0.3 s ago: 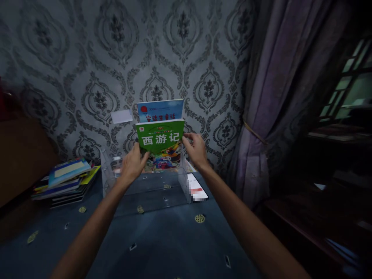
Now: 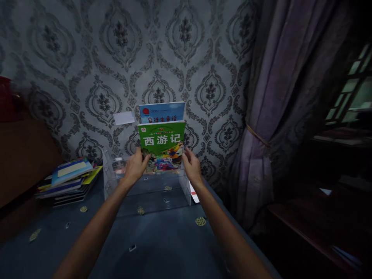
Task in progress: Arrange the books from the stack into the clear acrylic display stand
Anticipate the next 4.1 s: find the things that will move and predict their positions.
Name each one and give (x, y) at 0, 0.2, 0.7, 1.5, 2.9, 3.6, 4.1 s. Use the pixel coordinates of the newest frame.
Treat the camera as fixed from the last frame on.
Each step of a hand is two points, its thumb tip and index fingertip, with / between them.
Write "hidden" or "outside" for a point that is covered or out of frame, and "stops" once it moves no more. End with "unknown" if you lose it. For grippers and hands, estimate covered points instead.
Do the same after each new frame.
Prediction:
left hand: (148, 154)/(144, 151) (150, 154)/(144, 147) (149, 151)/(142, 142) (150, 150)/(144, 145) (147, 153)/(139, 145) (97, 178)/(96, 170) (76, 177)/(76, 170)
right hand: (182, 153)/(183, 147) (181, 156)/(181, 147) (181, 142)/(181, 136) (180, 136)/(176, 132) (182, 151)/(182, 141) (156, 224)/(148, 216) (149, 243)/(141, 243)

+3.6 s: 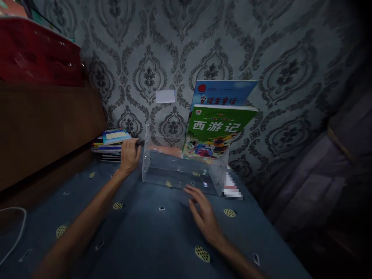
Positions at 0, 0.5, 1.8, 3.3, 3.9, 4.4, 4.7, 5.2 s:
blue book with cream text panel: (116, 136) (117, 137) (113, 145) (110, 190) (112, 198) (108, 215) (120, 229) (168, 217)
left hand: (140, 146)/(139, 139) (120, 142)/(120, 137) (113, 156)/(117, 148) (100, 198)/(109, 187) (117, 179)/(119, 174) (121, 191)/(126, 184) (136, 206)/(143, 198) (184, 211)/(191, 203)
right hand: (190, 199)/(182, 190) (180, 211)/(171, 208) (179, 212)/(171, 210) (178, 212)/(170, 211) (179, 212)/(171, 212) (179, 213)/(170, 211) (179, 212)/(170, 210) (200, 205)/(192, 201)

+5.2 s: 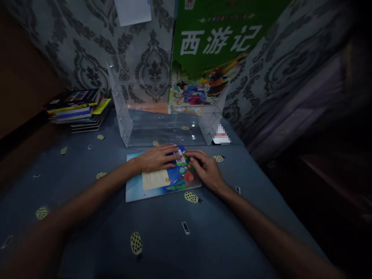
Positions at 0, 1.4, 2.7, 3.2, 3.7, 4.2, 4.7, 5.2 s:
blue book with cream text panel: (158, 175) (167, 166) (166, 165) (163, 166) (163, 166) (160, 170) (163, 190) (165, 187)
left hand: (174, 167)/(182, 158) (197, 184)/(194, 175) (195, 183)/(195, 175) (192, 185)/(193, 175) (192, 184)/(195, 176) (165, 159)/(165, 151) (161, 165)/(159, 152) (161, 164)/(157, 153)
right hand: (190, 158)/(182, 156) (206, 172)/(196, 171) (208, 175)/(197, 171) (205, 176)/(195, 172) (207, 174)/(196, 171) (205, 181)/(195, 179) (198, 175)/(188, 168) (191, 171)/(183, 162)

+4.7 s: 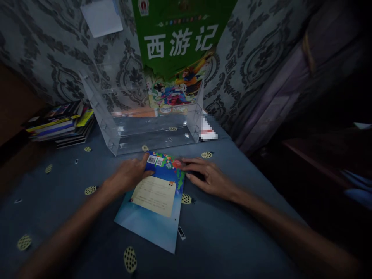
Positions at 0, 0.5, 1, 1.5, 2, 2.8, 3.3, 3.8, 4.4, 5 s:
blue book with cream text panel: (154, 196) (156, 192) (160, 183) (160, 181) (162, 183) (164, 183) (164, 185) (163, 182) (161, 186) (161, 186)
left hand: (150, 170)/(148, 157) (150, 169)/(146, 158) (149, 164)/(142, 159) (183, 208)/(180, 194) (186, 213)/(185, 203) (182, 212)/(185, 205) (186, 214)/(187, 205) (189, 213)/(191, 202) (175, 158)/(176, 153) (170, 155)/(177, 150)
right hand: (186, 175)/(177, 169) (180, 172)/(172, 163) (175, 160)/(166, 153) (173, 160)/(167, 150) (172, 161)/(168, 149) (189, 206)/(179, 184) (191, 212)/(179, 185) (192, 218)/(179, 180) (192, 218)/(180, 178) (174, 181)/(170, 159)

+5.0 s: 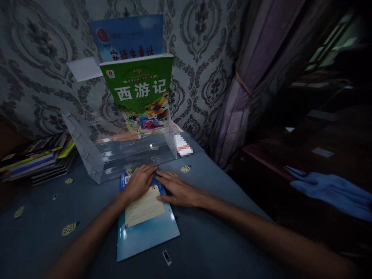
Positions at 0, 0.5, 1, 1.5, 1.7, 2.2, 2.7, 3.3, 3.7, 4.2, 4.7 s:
left hand: (153, 174)/(159, 168) (134, 179)/(140, 171) (126, 196)/(129, 179) (119, 249)/(126, 200) (121, 254)/(128, 203) (164, 250)/(168, 209) (175, 263)/(181, 237) (159, 185)/(162, 175) (152, 180)/(155, 170) (140, 184)/(146, 173) (139, 191)/(146, 179)
right hand: (157, 200)/(152, 178) (152, 186)/(150, 170) (151, 186)/(150, 169) (150, 187)/(150, 170) (150, 186)/(151, 169) (151, 185)/(151, 169) (152, 185)/(150, 169) (160, 171)/(153, 165) (154, 182)/(151, 168) (155, 183)/(150, 170) (156, 189)/(150, 176)

